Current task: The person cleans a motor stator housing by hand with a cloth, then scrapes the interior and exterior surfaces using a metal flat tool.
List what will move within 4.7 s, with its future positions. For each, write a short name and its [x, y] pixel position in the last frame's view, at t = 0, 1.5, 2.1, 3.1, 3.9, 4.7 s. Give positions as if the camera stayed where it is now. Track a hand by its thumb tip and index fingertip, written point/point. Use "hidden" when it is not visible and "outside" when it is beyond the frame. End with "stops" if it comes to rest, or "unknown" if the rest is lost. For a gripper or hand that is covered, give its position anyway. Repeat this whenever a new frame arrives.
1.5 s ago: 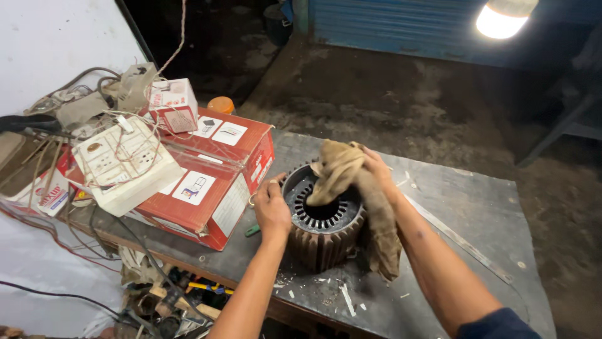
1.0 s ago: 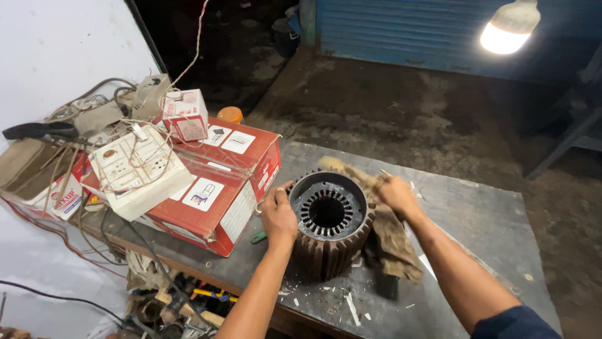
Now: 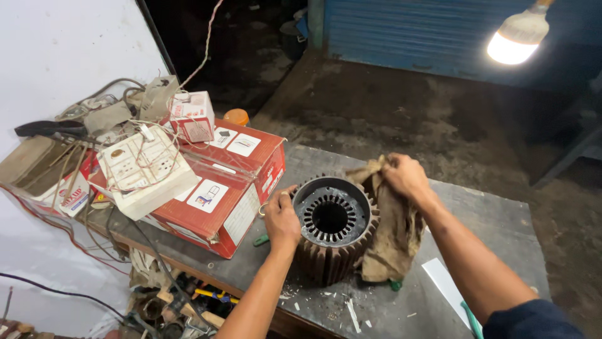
brown cleaning cloth: [393, 221] [398, 209] stops
finned motor stator housing: [332, 228] [331, 234] [334, 232] [318, 232] [319, 233] [309, 233]
flat steel ruler: [465, 251] [465, 251] [465, 251] [465, 251] [465, 251] [434, 230]
left hand: [284, 193]/[294, 189] [317, 182]/[324, 184] [288, 214]/[289, 200] [280, 188]/[294, 186] [289, 185]/[286, 192] [307, 196]/[307, 188]
right hand: [383, 167]/[384, 159] [364, 222]/[367, 194] [360, 197]/[342, 184] [356, 216]/[353, 199] [359, 212]/[354, 195] [422, 214]/[414, 205]

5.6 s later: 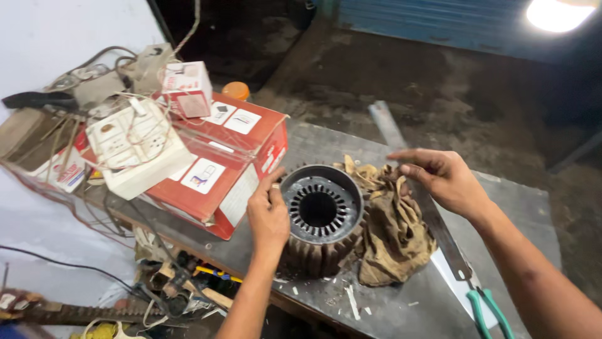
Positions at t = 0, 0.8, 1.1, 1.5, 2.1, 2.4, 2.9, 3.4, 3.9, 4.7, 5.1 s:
finned motor stator housing: [319, 219] [318, 216] [313, 216] [307, 221] stops
flat steel ruler: [418, 186] [398, 175] [385, 167] [339, 123] [300, 132] [289, 139] [287, 149] [276, 162] [289, 163] [278, 162] [276, 171]
right hand: [407, 171]/[396, 149] [345, 149]/[337, 145] [339, 161]/[333, 158] [319, 169]/[316, 165] [299, 175]/[300, 160] [295, 181]/[294, 157] [290, 185]/[289, 166] [289, 186]/[286, 167] [291, 193]/[290, 176] stops

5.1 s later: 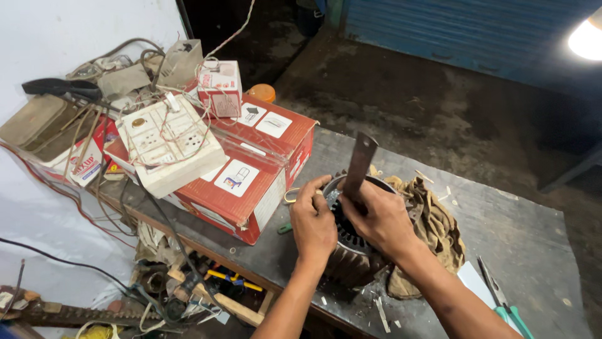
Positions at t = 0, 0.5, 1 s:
flat steel ruler: [357, 176] [443, 123] [395, 181]
right hand: [344, 200]/[345, 185] [391, 164]/[400, 147] [386, 173]/[384, 156]

